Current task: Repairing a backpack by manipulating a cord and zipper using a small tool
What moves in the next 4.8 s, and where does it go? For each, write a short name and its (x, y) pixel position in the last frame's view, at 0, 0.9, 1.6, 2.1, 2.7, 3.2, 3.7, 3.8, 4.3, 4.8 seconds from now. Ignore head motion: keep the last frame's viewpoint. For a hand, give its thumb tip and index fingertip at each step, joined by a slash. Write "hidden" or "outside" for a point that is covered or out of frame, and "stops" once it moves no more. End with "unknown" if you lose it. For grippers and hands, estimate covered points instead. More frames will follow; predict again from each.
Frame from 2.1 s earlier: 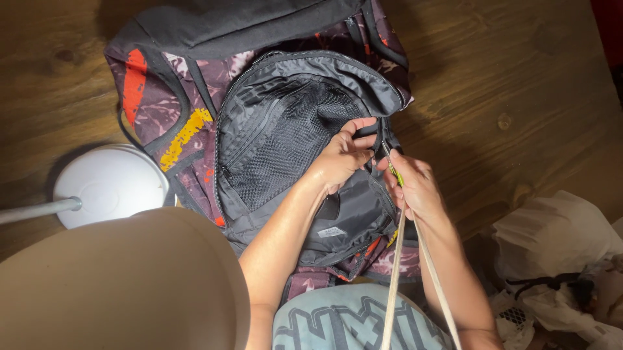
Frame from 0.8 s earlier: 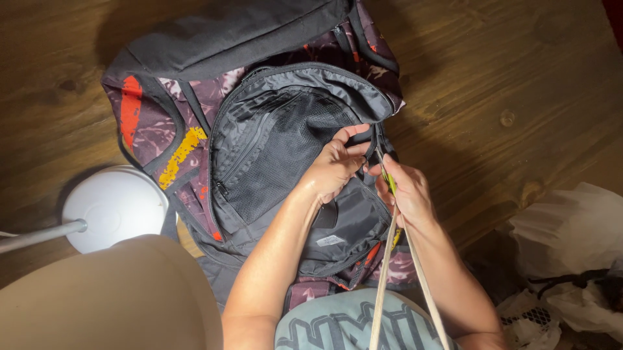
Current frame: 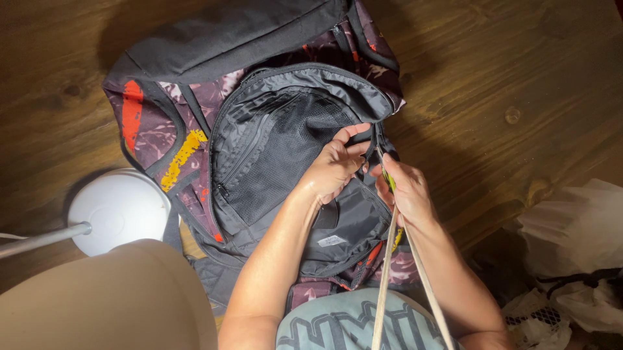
gray and purple patterned backpack: (278, 158) (279, 158) (290, 151) (356, 200) (323, 238) (304, 245) (311, 219) (312, 214) (312, 206) (310, 204)
yellow thread snips on a cord: (387, 176) (391, 173) (391, 222) (424, 222) (400, 300) (389, 314) (388, 299) (388, 277) (381, 267) (369, 258)
left hand: (368, 163)/(373, 127) (359, 159)/(363, 129) (381, 126)/(384, 106) (365, 288)/(342, 271) (334, 285)/(335, 280) (328, 287)/(327, 288) (326, 271)/(329, 266) (326, 266)/(329, 262) (329, 261)/(335, 257) (324, 263)/(328, 256)
right hand: (387, 155)/(373, 171) (392, 152)/(375, 167) (380, 235)/(381, 210) (406, 223)/(410, 226) (380, 307)/(369, 305) (383, 324)/(382, 314) (413, 322)/(369, 282) (404, 298)/(379, 264) (359, 275)/(366, 261) (356, 268)/(367, 248)

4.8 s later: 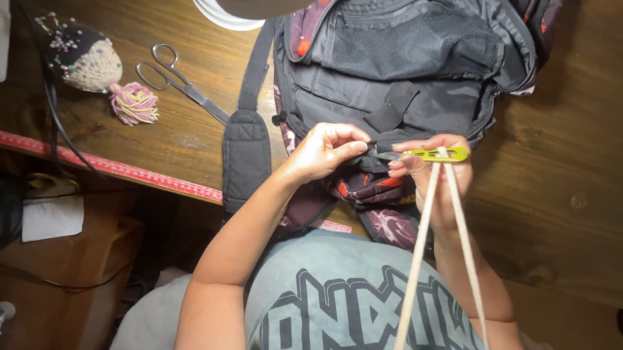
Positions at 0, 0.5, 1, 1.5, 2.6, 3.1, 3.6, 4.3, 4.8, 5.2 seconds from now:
yellow thread snips on a cord: (424, 154) (413, 147) (409, 146) (408, 148) (407, 157) (403, 153) (401, 151) (410, 153) stops
right hand: (407, 153)/(428, 145) (397, 145)/(413, 139) (396, 143)/(410, 137) (396, 143)/(409, 139) (411, 150)/(411, 146) (407, 148)/(417, 141) (403, 144)/(414, 139) (415, 146)/(424, 141) (408, 145)/(418, 142) (416, 144)/(423, 141)

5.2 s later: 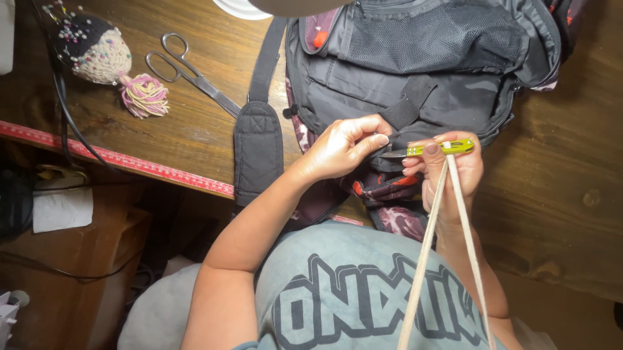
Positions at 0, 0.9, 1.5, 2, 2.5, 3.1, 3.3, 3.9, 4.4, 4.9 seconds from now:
gray and purple patterned backpack: (413, 76) (417, 74) (417, 75) (418, 73) (422, 73) (424, 74) (419, 72) (425, 67) (425, 72) (443, 61)
yellow thread snips on a cord: (429, 149) (430, 152) (423, 152) (420, 154) (424, 154) (433, 158) (430, 161) (426, 158) (421, 183) (382, 220)
left hand: (388, 136)/(390, 140) (391, 139)/(395, 142) (392, 141)/(395, 145) (390, 138)/(393, 144) (391, 137)/(395, 142) (392, 138)/(394, 144) (391, 139)/(393, 144) (391, 138)/(393, 142) (389, 127)/(394, 135) (391, 145)/(400, 121)
right hand: (437, 141)/(444, 138) (436, 145)/(444, 141) (427, 145)/(434, 141) (425, 148)/(431, 143) (427, 147)/(433, 144) (433, 150)/(444, 149) (427, 151)/(438, 153) (421, 149)/(432, 151) (411, 188)/(438, 175) unknown

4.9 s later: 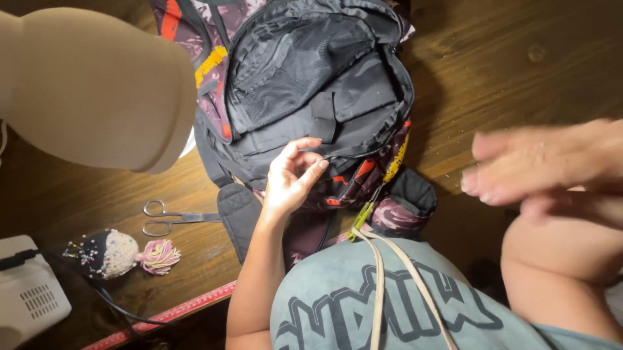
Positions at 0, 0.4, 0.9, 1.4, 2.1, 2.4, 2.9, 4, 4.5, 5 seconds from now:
yellow thread snips on a cord: (363, 216) (361, 223) (450, 162) (377, 160) (347, 145) (341, 138) (338, 135) (342, 129) (337, 138) (341, 138)
left hand: (324, 162)/(318, 142) (318, 153)/(316, 139) (316, 162)/(328, 149) (319, 155)/(321, 155) (313, 152)/(314, 145) (312, 151)/(314, 146) (309, 150)/(311, 147) (305, 144)/(306, 142) stops

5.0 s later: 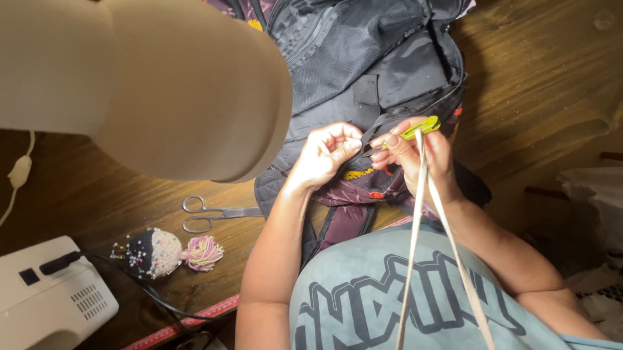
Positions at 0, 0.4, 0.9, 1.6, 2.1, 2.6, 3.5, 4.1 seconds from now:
yellow thread snips on a cord: (404, 135) (413, 131) (415, 137) (402, 140) (387, 143) (397, 141) (398, 138) hidden
left hand: (359, 141)/(360, 139) (361, 143)/(361, 138) (360, 155)/(361, 154) (361, 157)/(360, 146) (358, 155)/(357, 144) (354, 149)/(357, 139) (352, 152)/(352, 136) (352, 153)/(347, 153)
right hand: (390, 135)/(394, 134) (399, 132)/(401, 130) (405, 133)/(405, 131) (391, 143)/(402, 133) (379, 144)/(387, 135) (392, 141)/(400, 133) (391, 137)/(400, 131) (589, 323)/outside

